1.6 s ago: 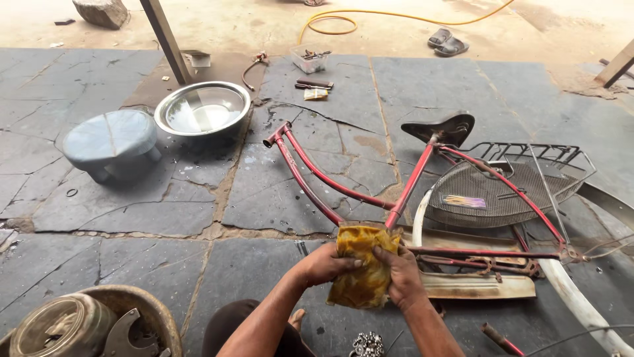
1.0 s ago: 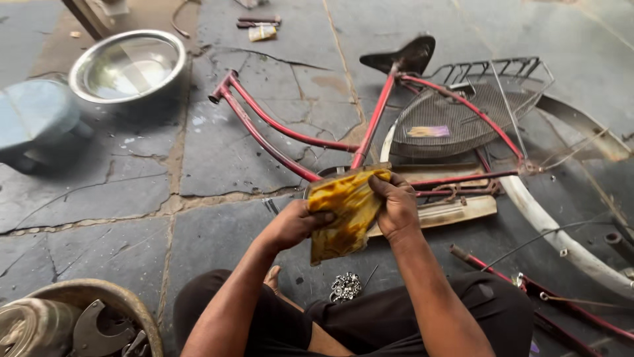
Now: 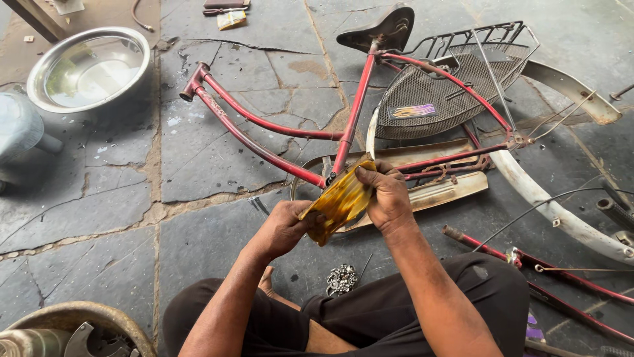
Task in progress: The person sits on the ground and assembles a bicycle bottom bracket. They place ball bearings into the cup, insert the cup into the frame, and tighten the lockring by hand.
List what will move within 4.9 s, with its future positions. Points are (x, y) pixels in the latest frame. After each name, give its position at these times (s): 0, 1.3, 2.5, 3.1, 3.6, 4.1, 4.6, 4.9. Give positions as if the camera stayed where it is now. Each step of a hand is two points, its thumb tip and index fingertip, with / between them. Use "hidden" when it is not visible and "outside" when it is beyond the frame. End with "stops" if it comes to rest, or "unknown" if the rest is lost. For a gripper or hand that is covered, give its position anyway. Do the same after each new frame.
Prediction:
yellow plastic grease packet: (340, 200) (208, 197) stops
black bottom bracket cup: hidden (263, 204) (302, 185) (320, 198) (305, 192) (298, 188) (300, 192) (302, 197)
left hand: (323, 213)/(324, 220) (258, 166)/(273, 175) (289, 190)/(301, 167) (316, 212)/(318, 183) (297, 200)/(306, 174) (291, 202)/(292, 173) (291, 203)/(296, 174) (296, 212)/(300, 181)
right hand: (362, 168)/(363, 165) (326, 195)/(334, 169) (323, 220)/(333, 195) (305, 244)/(328, 200) (312, 239)/(312, 194) (325, 220)/(321, 184) (324, 210)/(311, 193) (326, 214)/(316, 200)

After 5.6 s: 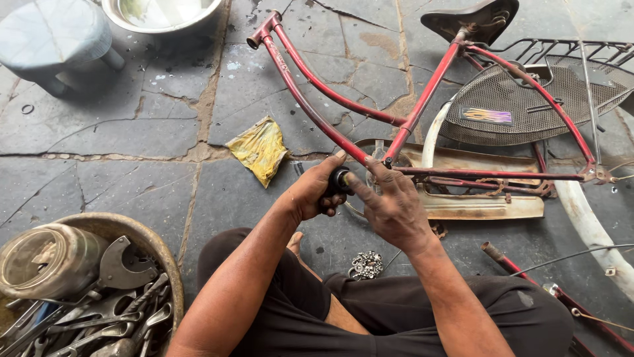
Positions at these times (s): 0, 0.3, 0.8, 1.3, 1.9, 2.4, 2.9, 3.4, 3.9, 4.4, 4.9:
black bottom bracket cup: (340, 180) (338, 178) (345, 175) (347, 177) (342, 150) (321, 145) hidden hidden hidden (323, 143) (320, 140)
left hand: (339, 151)/(343, 183) (338, 149)/(341, 178) (340, 155)/(350, 164) (348, 157)/(352, 167) (329, 149)/(344, 129) (310, 136)/(327, 140) (326, 141)/(335, 149) (327, 135)/(338, 145) (326, 131)/(337, 137) (320, 120)/(327, 127) (317, 122)/(324, 124)
right hand: (368, 197)/(348, 176) (376, 195)/(359, 183) (381, 193)/(373, 179) (369, 199)/(360, 176) (418, 176)/(387, 174) (412, 200)/(408, 192) (370, 271)/(377, 245) (359, 239)/(364, 229) (346, 252)/(348, 250) (341, 256)/(341, 255) (342, 255)/(342, 253)

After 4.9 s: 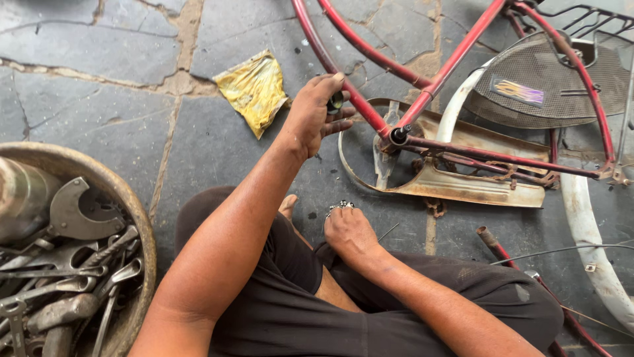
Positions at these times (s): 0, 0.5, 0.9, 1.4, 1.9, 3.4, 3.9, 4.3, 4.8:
black bottom bracket cup: (335, 100) (364, 142) (382, 159) (382, 146) (365, 118) stops
left hand: (336, 78)/(342, 81) (364, 126)/(377, 124) (386, 153)/(395, 147) (383, 138)/(389, 136) (367, 98)/(372, 101) (367, 97)/(369, 102) (371, 99)/(372, 105) (368, 100)/(372, 109) (369, 95)/(372, 101)
right hand: (337, 228)/(338, 226) (380, 175)/(379, 175) (388, 163)/(388, 165) (391, 171)/(388, 165) (352, 209)/(344, 200) (350, 203)/(345, 202) (349, 210)/(352, 208) (352, 211)/(353, 209) (350, 205)/(346, 204)

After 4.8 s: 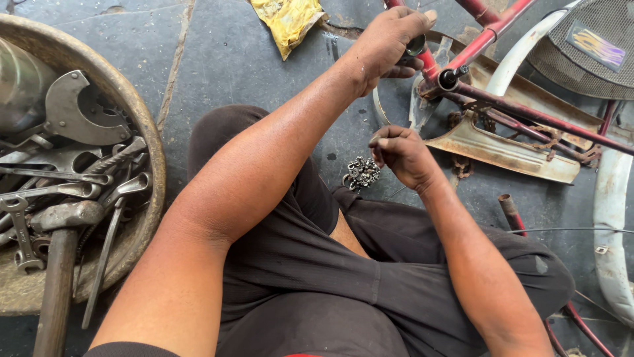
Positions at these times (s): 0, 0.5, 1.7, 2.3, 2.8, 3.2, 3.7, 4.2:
black bottom bracket cup: (415, 46) (403, 53) (398, 50) (420, 76) (436, 98) (433, 106) (416, 98) (417, 114)
left hand: (431, 14)/(430, 25) (420, 17)/(422, 20) (409, 22)/(407, 31) (414, 60)/(426, 60) (430, 96)/(433, 89) (430, 99)/(430, 95) (418, 83)/(411, 90) (418, 105)/(410, 109)
right hand: (376, 148)/(371, 146) (356, 180)/(358, 176) (344, 168)/(348, 164) (426, 113)/(423, 113) (433, 109)/(431, 114) (426, 112)/(425, 113) (490, 106)/(454, 98) (504, 121)/(452, 97)

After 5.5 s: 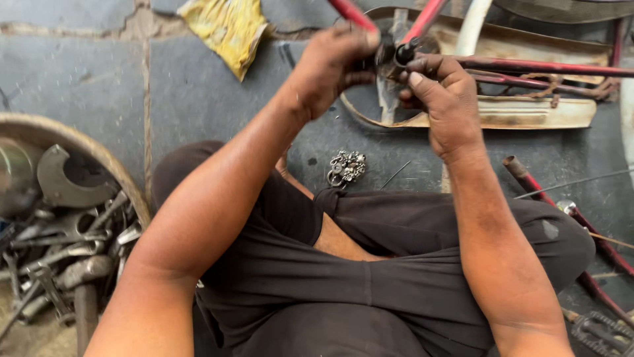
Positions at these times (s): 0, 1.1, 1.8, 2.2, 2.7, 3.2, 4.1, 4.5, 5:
black bottom bracket cup: (381, 55) (367, 16) (364, 23) (353, 26) (354, 22) (351, 23) (339, 27) (336, 28) (338, 23)
left hand: (368, 38)/(372, 39) outside/(365, 9) (358, 1)/(364, 7) (352, 5)/(354, 13) (352, 2)/(352, 11) outside/(351, 9) outside/(341, 10) outside/(340, 11) outside/(338, 10)
right hand: (405, 86)/(403, 76) (350, 148)/(351, 146) (352, 147)/(346, 144) (353, 150)/(342, 146) (349, 147)/(341, 146) (343, 143)/(342, 142) (354, 155)/(347, 151) (348, 153)/(346, 153) (352, 130)/(342, 130)

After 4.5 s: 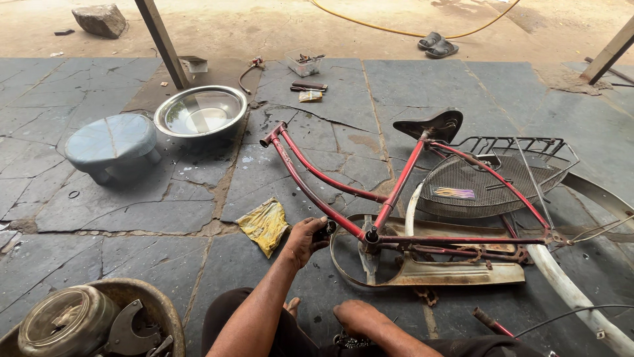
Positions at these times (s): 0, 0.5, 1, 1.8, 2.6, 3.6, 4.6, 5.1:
black bottom bracket cup: (327, 228) (328, 225) (328, 228) (330, 228) (346, 249) (346, 268) (338, 234) (343, 234)
left hand: (326, 215)/(329, 220) (325, 214)/(328, 220) (325, 215)/(328, 221) (327, 218)/(328, 224) (344, 240)/(343, 246) (348, 255)/(345, 267) (334, 219)/(344, 231) (339, 219)/(348, 233)
right hand: (345, 319)/(344, 321) (346, 298)/(338, 298) (345, 308)/(339, 306) (339, 291)/(336, 289) (364, 260)/(360, 252) (353, 267)/(354, 263) (364, 331)/(360, 325) (361, 346)/(341, 331)

